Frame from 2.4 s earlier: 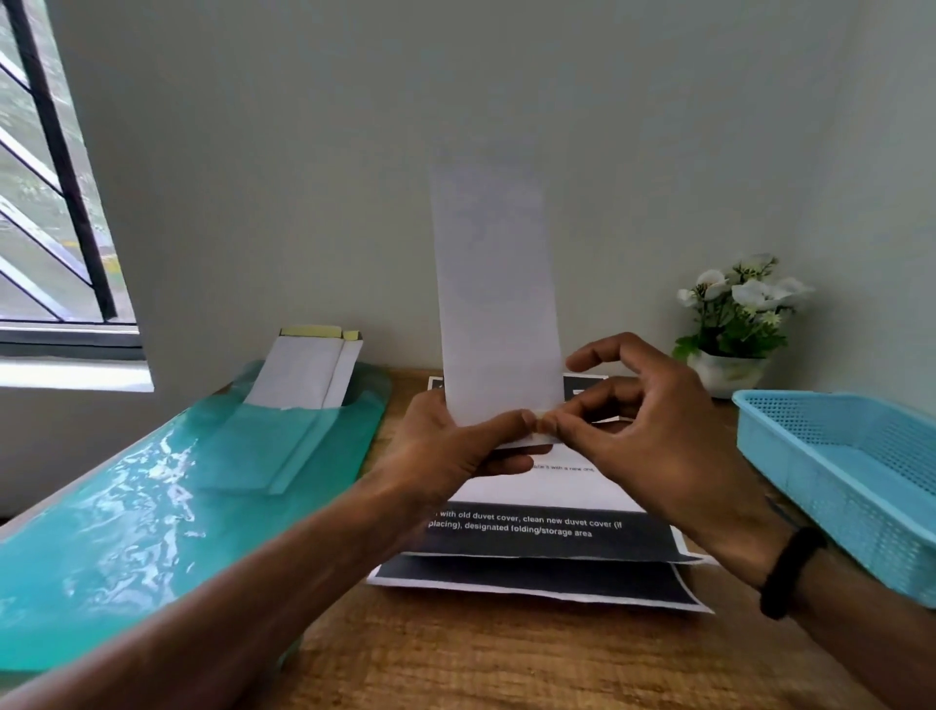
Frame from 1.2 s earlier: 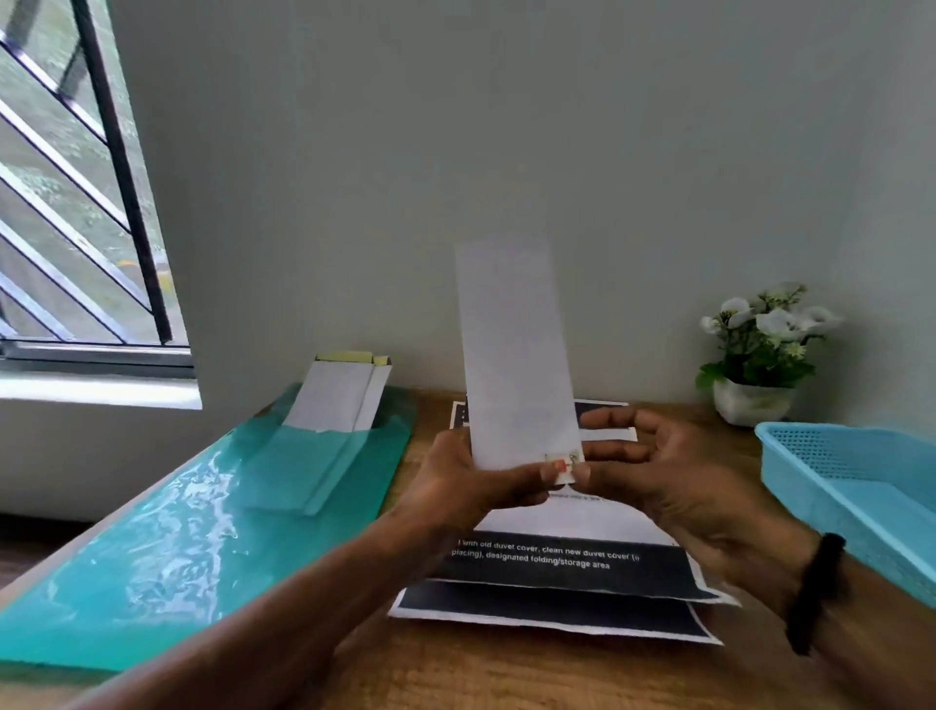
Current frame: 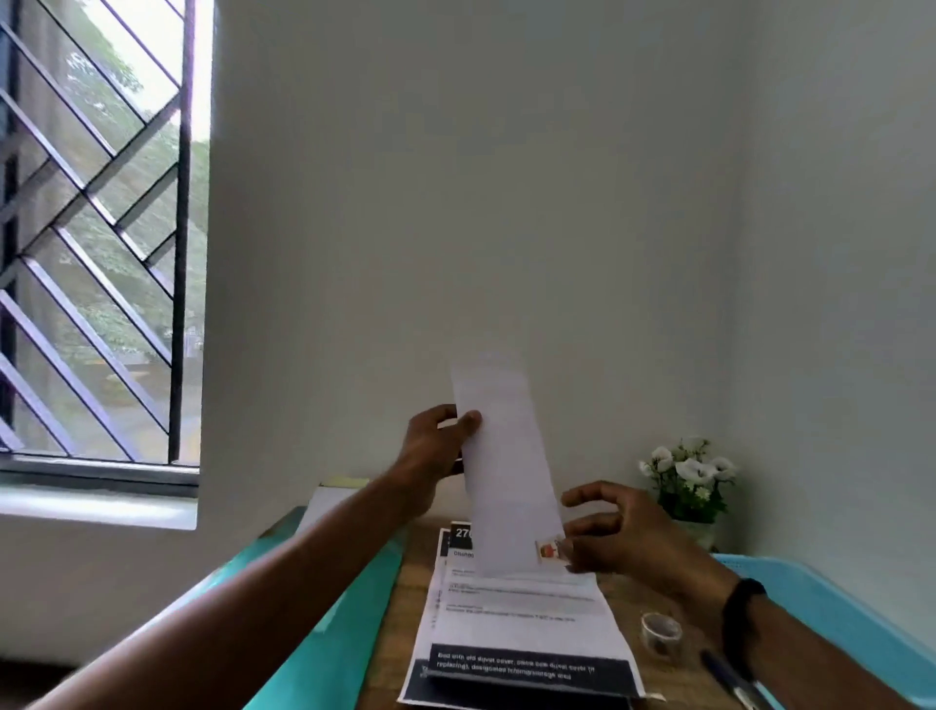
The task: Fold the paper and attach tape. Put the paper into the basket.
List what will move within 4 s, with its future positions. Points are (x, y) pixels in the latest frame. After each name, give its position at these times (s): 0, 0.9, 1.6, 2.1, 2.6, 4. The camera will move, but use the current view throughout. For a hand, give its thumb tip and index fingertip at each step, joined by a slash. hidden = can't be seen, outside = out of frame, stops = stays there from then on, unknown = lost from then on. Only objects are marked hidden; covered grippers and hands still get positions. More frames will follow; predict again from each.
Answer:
white envelope with stamp sticker: (506, 461) (559, 474) (802, 483) (879, 590) (902, 660) (770, 621)
left hand: (477, 417)/(478, 419) (589, 455)/(593, 449) outside outside outside (454, 546)/(457, 544)
right hand: (566, 556)/(568, 511) (655, 471)/(662, 458) outside outside outside (514, 580)/(517, 549)

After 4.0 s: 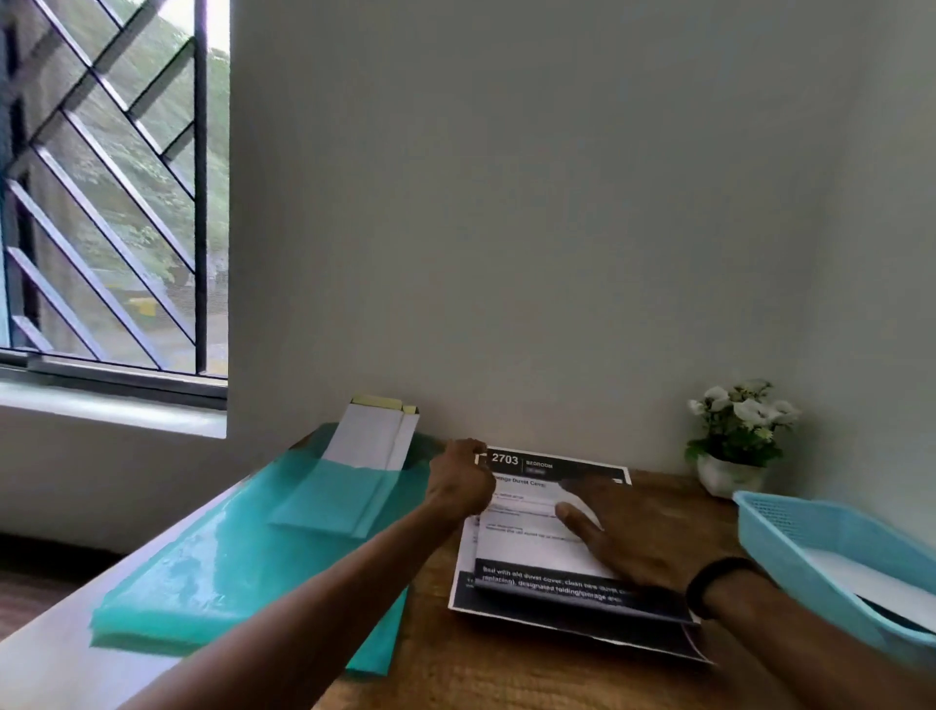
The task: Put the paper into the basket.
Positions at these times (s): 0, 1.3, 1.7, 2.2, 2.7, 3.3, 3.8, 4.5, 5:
printed sheet numbered 2703: (553, 527) (541, 525) (533, 533) (536, 546) (538, 549) (545, 509) (538, 502) (557, 468) (542, 494)
left hand: (494, 469)/(495, 468) (478, 451)/(477, 443) (507, 458)/(505, 449) (474, 481)/(486, 465) (470, 456)/(488, 452) (485, 480)/(489, 472) (481, 462)/(491, 464) (469, 425)/(491, 459) (476, 455)/(472, 436)
right hand: (563, 505)/(562, 476) (614, 471)/(650, 429) (606, 493)/(612, 472) (607, 505)/(599, 482) (593, 501)/(602, 468) (606, 490)/(610, 469) (638, 473)/(608, 465) (612, 488)/(617, 464) (628, 482)/(605, 467)

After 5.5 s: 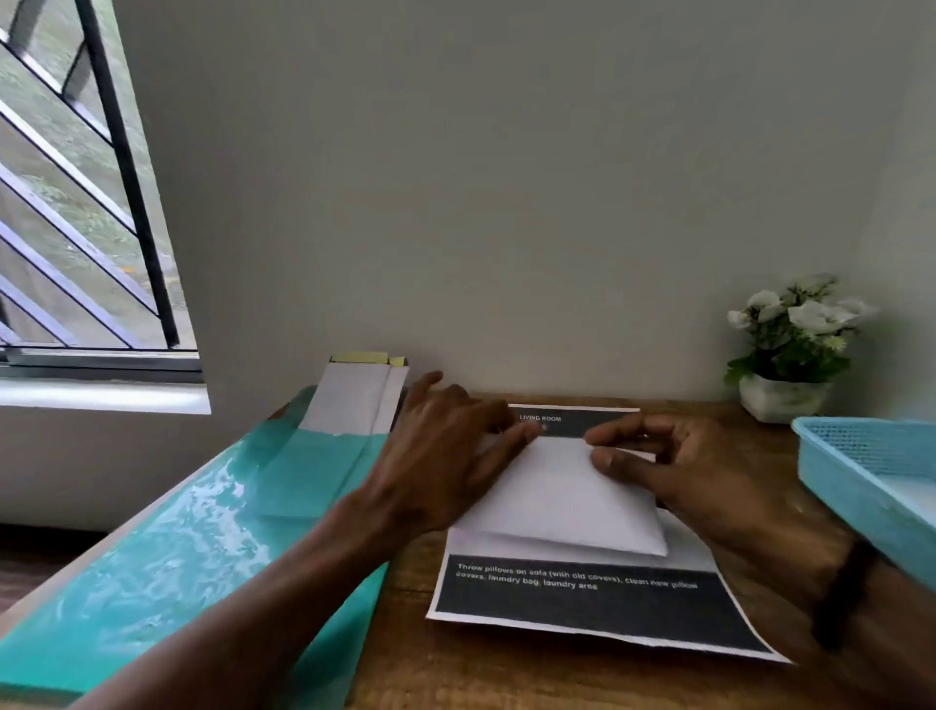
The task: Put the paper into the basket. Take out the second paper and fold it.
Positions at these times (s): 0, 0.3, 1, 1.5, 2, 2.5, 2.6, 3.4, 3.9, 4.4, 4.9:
printed sheet numbered 2703: (556, 495) (558, 494) (571, 522) (582, 505) (559, 516) stops
white envelope with yellow flap: (333, 430) (333, 430) (333, 430) (333, 430) (354, 438) (360, 414) (358, 410) (391, 282) (448, 394) (476, 431) (492, 449)
left hand: (537, 420)/(504, 440) (536, 422)/(476, 450) (555, 470)/(541, 481) (444, 410)/(449, 410) (305, 425)/(316, 399) (298, 413)/(300, 387) (296, 414)/(298, 385) (377, 375)/(330, 301) (455, 454)/(451, 327) (475, 472)/(487, 357) (498, 493)/(517, 379)
right hand: (595, 456)/(592, 442) (606, 444)/(587, 424) (542, 541)/(533, 475) (460, 482)/(484, 455) (349, 401)/(372, 396) (377, 403)/(384, 388) (377, 393)/(380, 379) (439, 303)/(443, 299) (591, 381)/(578, 370) (625, 445)/(614, 412) (624, 449)/(616, 412)

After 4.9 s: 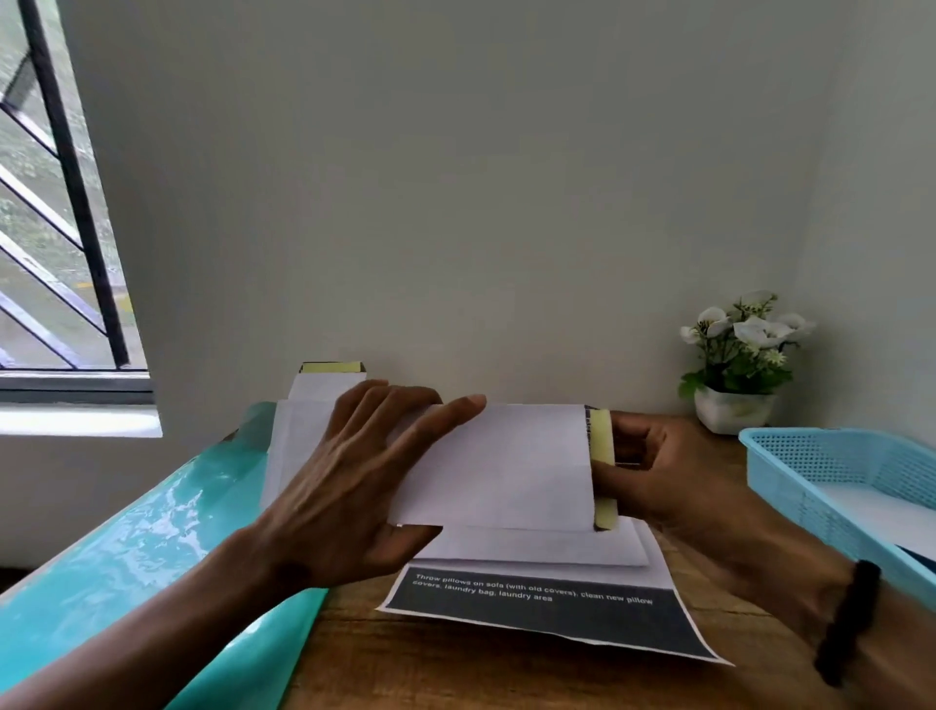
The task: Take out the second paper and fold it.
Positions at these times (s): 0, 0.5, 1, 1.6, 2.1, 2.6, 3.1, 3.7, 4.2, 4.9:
printed sheet numbered 2703: (534, 546) (534, 546) (534, 546) (534, 546) (534, 546) (514, 526) (521, 486) (578, 397) (576, 418) (581, 435)
white envelope with yellow flap: (446, 467) (459, 487) (440, 475) (432, 462) (441, 463) (365, 400) (344, 406) (338, 413) (336, 419) (338, 421)
left hand: (450, 512)/(468, 395) (477, 534)/(485, 402) (458, 520)/(471, 407) (467, 501)/(463, 399) (459, 507)/(462, 395) (379, 443)/(351, 355) (347, 445)/(340, 361) (368, 452)/(344, 364) (377, 457)/(346, 366) (374, 460)/(351, 371)
right hand: (573, 463)/(566, 427) (568, 478)/(562, 431) (562, 476)/(589, 437) (560, 440)/(544, 441) (558, 510)/(505, 457) (572, 554)/(571, 464) (594, 483)/(588, 440) (647, 404)/(655, 391) (636, 418)/(631, 401) (638, 437)/(631, 420)

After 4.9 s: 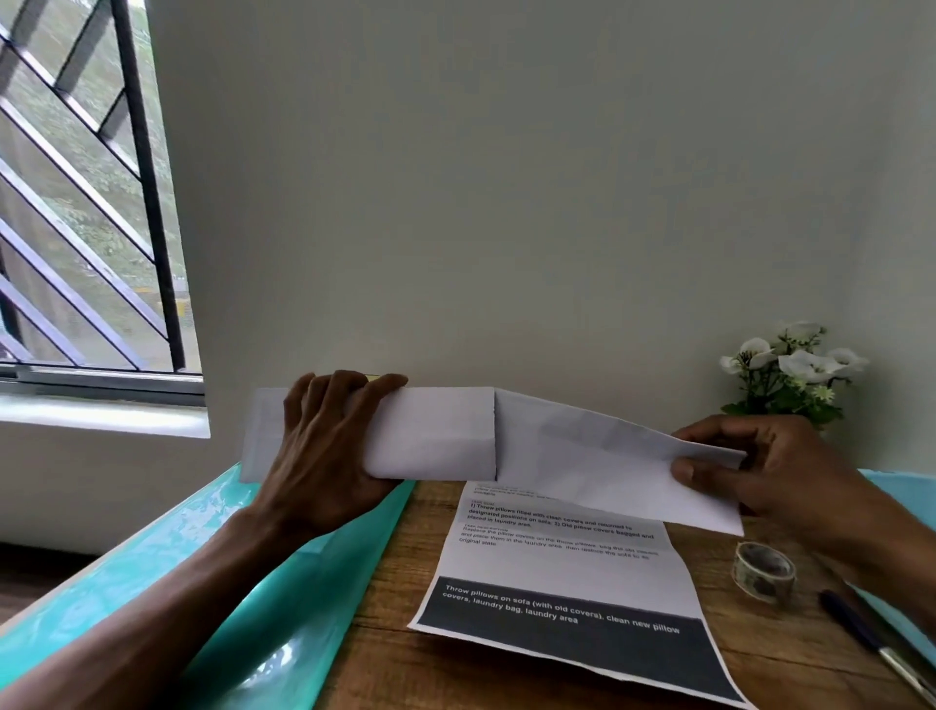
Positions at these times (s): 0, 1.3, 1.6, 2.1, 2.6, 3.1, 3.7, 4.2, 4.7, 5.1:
printed sheet numbered 2703: (614, 461) (715, 602) (714, 575) (702, 562) (709, 607) (567, 425) (558, 451) hidden hidden hidden
white envelope with yellow flap: (377, 433) (437, 463) (433, 458) (434, 461) (452, 485) (377, 422) (396, 438) (432, 443) (510, 416) (546, 570)
left hand: (410, 474)/(392, 386) (445, 504)/(460, 406) (450, 502)/(445, 405) (464, 506)/(460, 414) (474, 530)/(486, 425) (406, 466)/(392, 377) (417, 485)/(417, 387) (450, 489)/(457, 386) (536, 470)/(549, 368) (635, 395)/(586, 398)
right hand: (676, 468)/(669, 451) (624, 476)/(614, 457) (645, 453)/(635, 440) (635, 463)/(626, 443) (612, 489)/(633, 466) (670, 415)/(707, 358) (632, 467)/(637, 446) (563, 539)/(557, 461) (604, 483)/(602, 448) (655, 451)/(663, 422)

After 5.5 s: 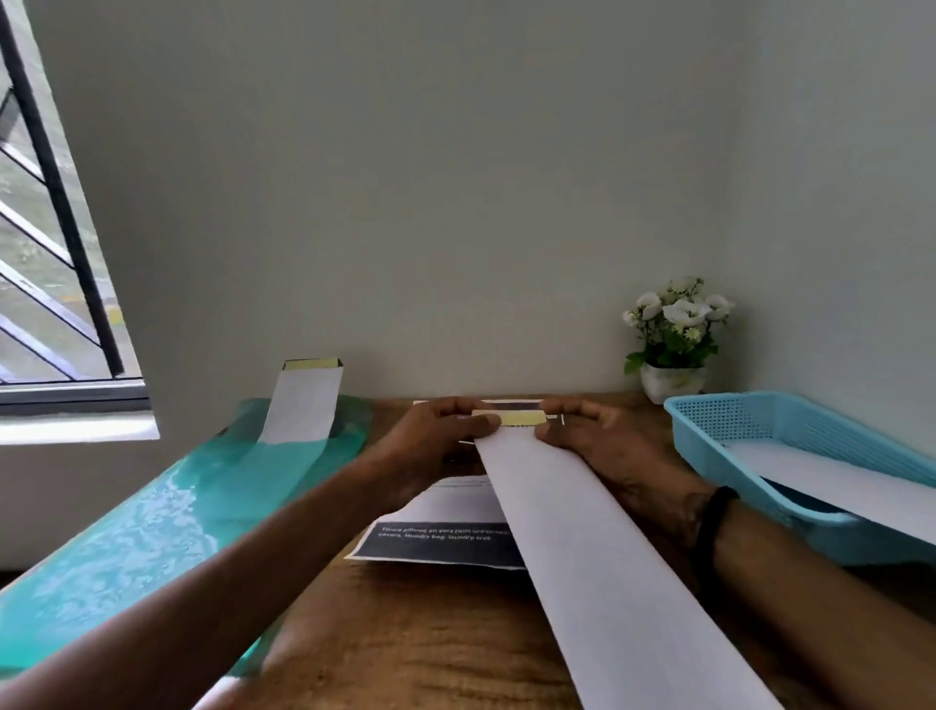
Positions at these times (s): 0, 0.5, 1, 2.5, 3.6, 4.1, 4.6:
white envelope with yellow flap: (600, 549) (551, 549) (551, 547) (498, 516) (496, 531) stops
small patterned tape roll: (623, 478) (623, 478) (623, 478) (623, 478) (519, 427) (524, 423) (531, 449)
left hand: (497, 427)/(499, 424) (492, 434)/(495, 431) (488, 435)/(486, 422) (513, 489)/(496, 456) (520, 446)/(515, 408) (519, 436)/(520, 423) (530, 444)/(525, 444)
right hand: (537, 430)/(539, 412) (525, 426)/(525, 428) (531, 432)/(535, 415) (628, 485)/(610, 440) (546, 454)/(544, 406) (539, 444)/(553, 380) (526, 472)/(542, 403)

